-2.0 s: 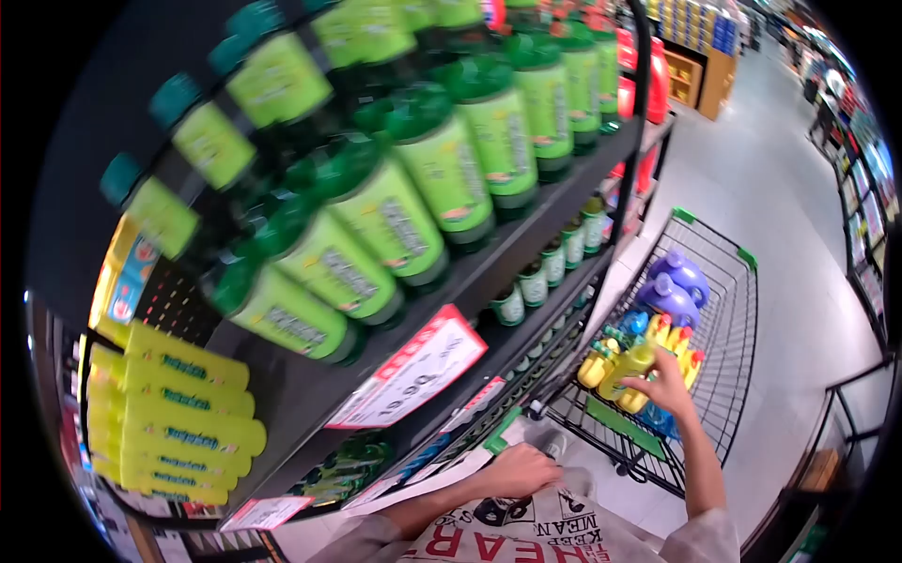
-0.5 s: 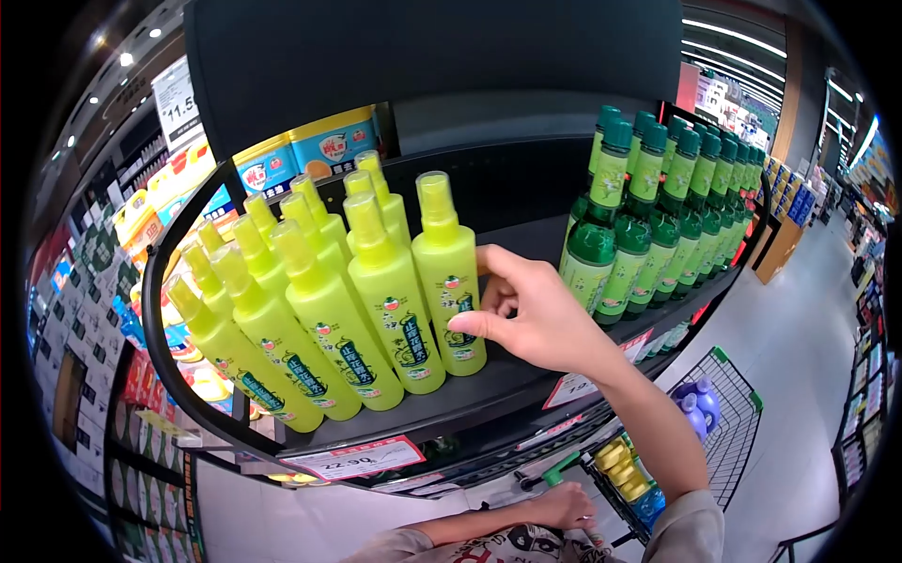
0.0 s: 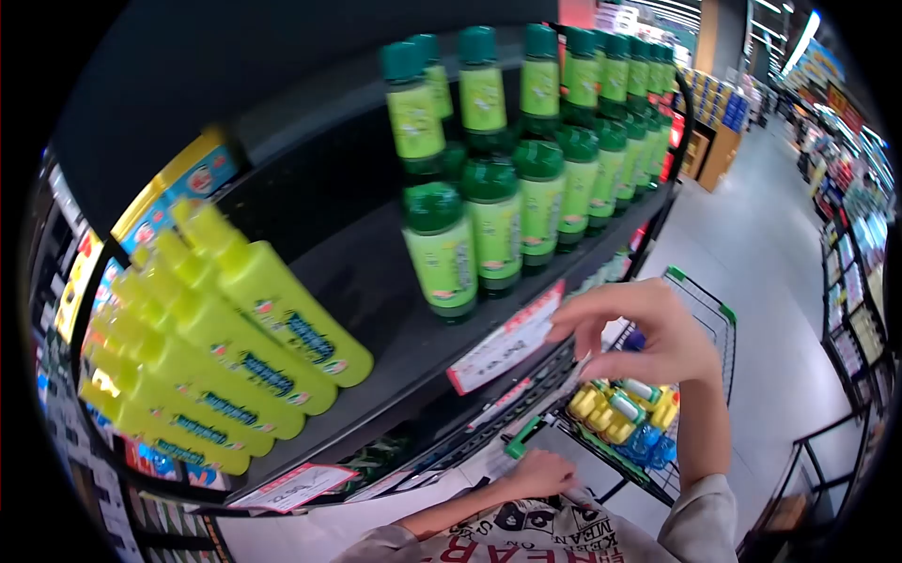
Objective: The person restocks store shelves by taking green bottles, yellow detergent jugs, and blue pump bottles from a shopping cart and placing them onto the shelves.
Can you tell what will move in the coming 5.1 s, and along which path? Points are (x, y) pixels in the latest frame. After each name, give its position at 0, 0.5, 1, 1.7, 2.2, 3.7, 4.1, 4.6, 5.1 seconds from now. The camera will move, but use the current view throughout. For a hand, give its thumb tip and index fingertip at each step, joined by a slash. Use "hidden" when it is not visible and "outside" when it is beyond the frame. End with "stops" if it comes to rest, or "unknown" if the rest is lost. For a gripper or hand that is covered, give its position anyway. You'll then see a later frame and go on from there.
green glass bottle with white label: (624, 405) (624, 405) (610, 391) (648, 391) (613, 403) (527, 316) (524, 318) (531, 325) (531, 325)
left hand: (578, 481)/(563, 478) (587, 468)/(576, 468) (588, 469)/(573, 467) (598, 466)/(594, 452) (588, 430)/(603, 437) (533, 348)/(512, 342) (533, 347)/(507, 336) (538, 348)/(504, 334) (535, 354)/(509, 341)
right hand: (579, 372)/(558, 322) (632, 383)/(636, 380) (621, 402)/(622, 396) (646, 403)/(647, 387) (634, 385)/(603, 377) (530, 339)/(539, 307) (544, 332)/(553, 307) (652, 364)/(657, 358) (631, 384)/(633, 379)

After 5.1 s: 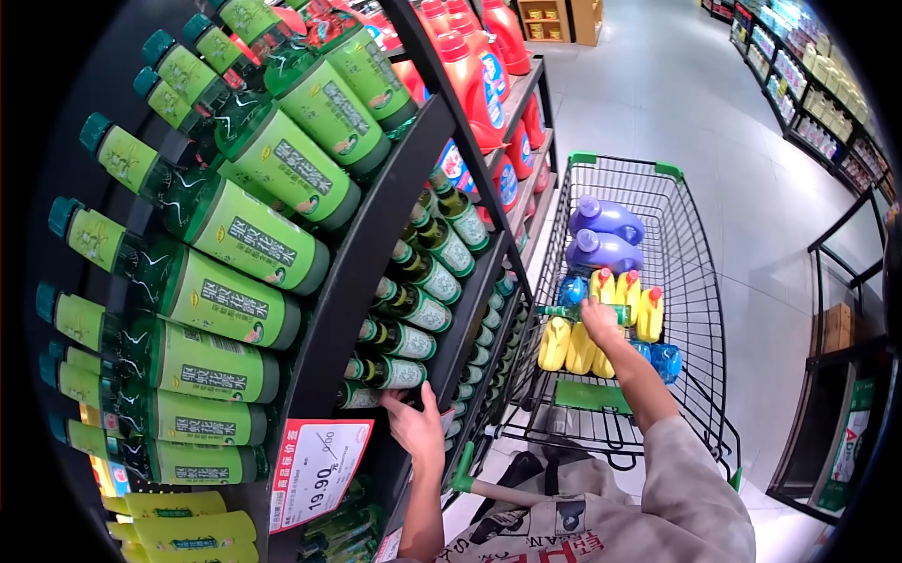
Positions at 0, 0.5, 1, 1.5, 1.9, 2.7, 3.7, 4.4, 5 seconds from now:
black wire shopping cart with green trim: (627, 298) (627, 298) (627, 298) (627, 298) (627, 298) (627, 298) (627, 298) (626, 311) (618, 336)
green glass bottle with white label: (592, 314) (587, 322) (568, 359) (486, 449) (399, 457) (354, 414) (383, 400) hidden hidden
left hand: (427, 385)/(394, 386) (426, 385)/(396, 388) (421, 412)/(401, 417) (497, 468)/(500, 442) (429, 450)/(393, 437) (400, 412)/(378, 408) (408, 415)/(378, 421) (505, 480)/(496, 484) (505, 524)/(495, 524)
right hand: (589, 315)/(588, 307) (601, 339)/(601, 318) (572, 359)/(568, 336) (475, 426)/(462, 406) (410, 466)/(396, 441) (356, 428)/(351, 402) (507, 446)/(506, 441) (593, 453)/(605, 450) (596, 479)/(602, 473)

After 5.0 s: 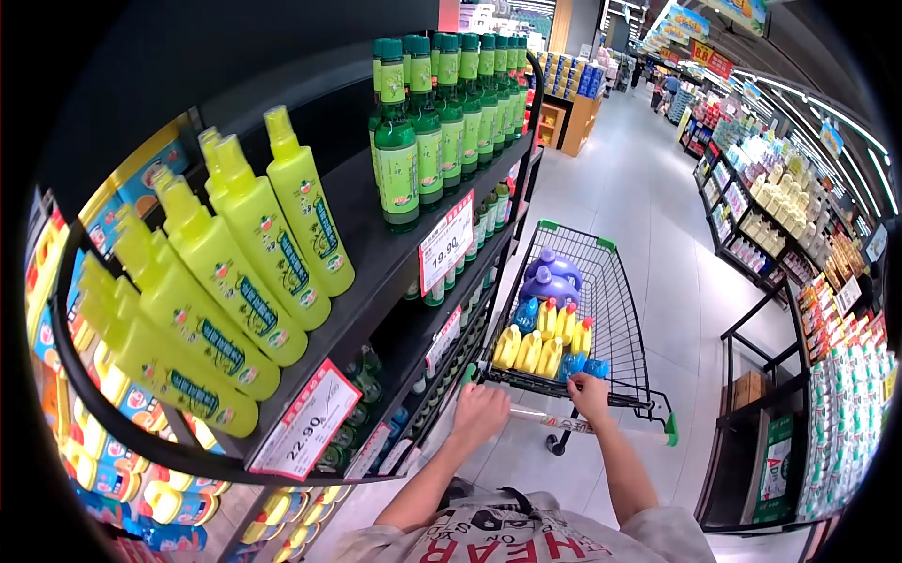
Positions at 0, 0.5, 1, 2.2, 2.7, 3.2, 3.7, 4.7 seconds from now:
black wire shopping cart with green trim: (567, 324) (560, 367) (553, 418) (506, 541) (496, 558) (473, 557) (452, 555) (459, 511)
yellow detergent jug with red cap: (581, 338) (581, 338) (581, 338) (581, 338) (581, 338) (581, 338) (581, 338) (492, 514)
left hand: (509, 399)/(498, 404) (500, 469)/(493, 472) (466, 531)/(457, 533) outside outside outside outside (308, 560)/(298, 562)
right hand: (568, 382)/(571, 382) (568, 438)/(571, 437) (521, 510)/(532, 496) outside outside outside outside (481, 522)/(490, 520)

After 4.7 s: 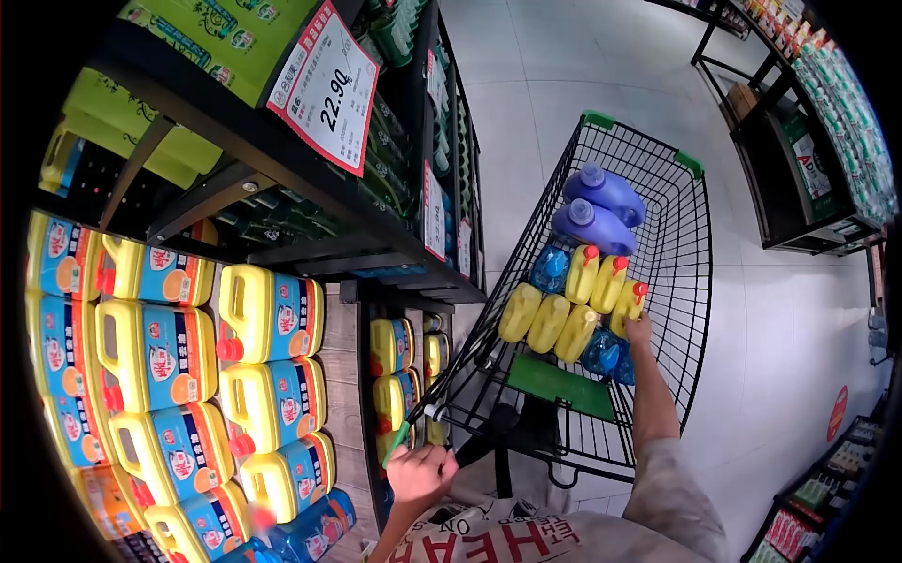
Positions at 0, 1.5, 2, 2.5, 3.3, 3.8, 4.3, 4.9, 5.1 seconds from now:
yellow detergent jug with red cap: (629, 308) (293, 521) (293, 525) (305, 517) (319, 495) stops
yellow detergent jug with red cap: (607, 284) (607, 284) (607, 284) (607, 284) (607, 284) (610, 274) (638, 287) (367, 421) (299, 435)
left hand: (449, 455)/(438, 466) (442, 467)/(436, 461) (432, 473)/(431, 466) (463, 468)/(457, 438) (443, 457)/(443, 454) (445, 458)/(446, 456) (438, 457)/(436, 456) stops
right hand: (623, 317)/(631, 312) (291, 499)/(275, 496) (291, 506)/(279, 509) (303, 504)/(279, 503) (627, 309)/(635, 303) (604, 282)/(605, 279) (648, 272)/(653, 269) (451, 399)/(430, 362) (329, 404)/(304, 395)

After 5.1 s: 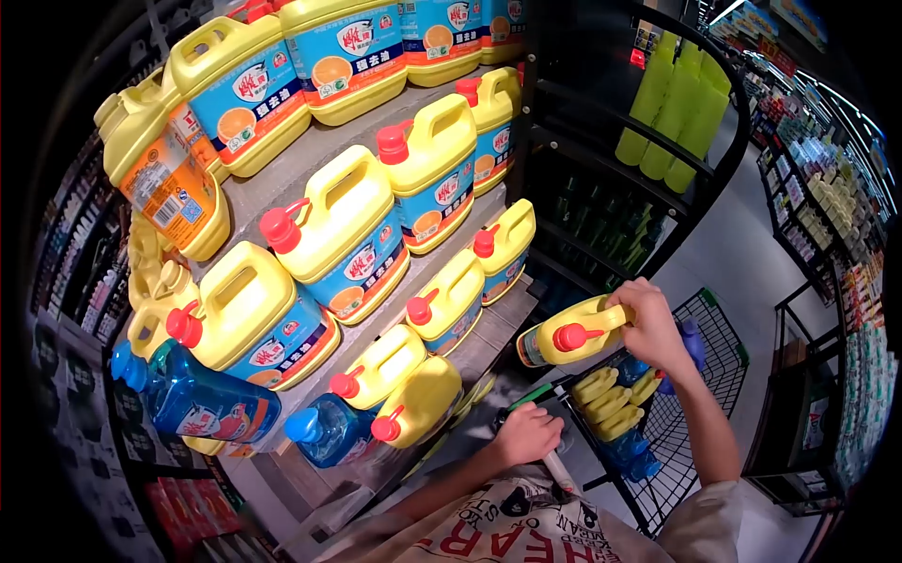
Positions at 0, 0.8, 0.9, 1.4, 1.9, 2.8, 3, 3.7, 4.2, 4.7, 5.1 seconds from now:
yellow detergent jug with red cap: (571, 334) (475, 338) (472, 339) (483, 329) stops
yellow detergent jug with red cap: (645, 386) (645, 386) (645, 386) (645, 386) (645, 386) (656, 382) (661, 379) (691, 357) (612, 316) (547, 286) (532, 278)
right hand: (622, 327)/(611, 312) (499, 308)/(483, 300) (494, 311)/(476, 304) (550, 297)/(534, 274) (661, 391)/(663, 383) (661, 381)/(656, 382) (668, 382)/(665, 380) (714, 354)/(718, 343) (647, 289)/(652, 278) (566, 260)/(560, 254) (544, 246)/(536, 243)

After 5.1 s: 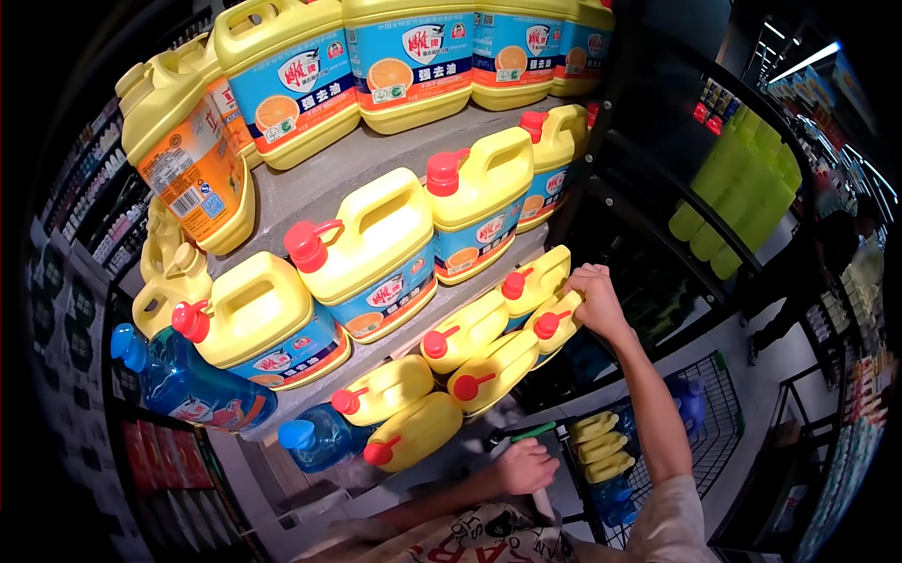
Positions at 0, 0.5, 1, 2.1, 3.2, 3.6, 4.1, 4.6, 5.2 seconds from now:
black wire shopping cart with green trim: (651, 448) (651, 448) (644, 460) (617, 488) (556, 555) outside outside outside outside
left hand: (549, 476)/(547, 470) (549, 474)/(545, 470) (550, 476)/(544, 472) (513, 549)/(503, 545) outside outside outside outside (216, 551)/(220, 536)
right hand: (575, 299)/(568, 295) (592, 314)/(585, 284) (567, 484)/(583, 467) (537, 544)/(558, 525) outside outside outside outside (252, 557)/outside

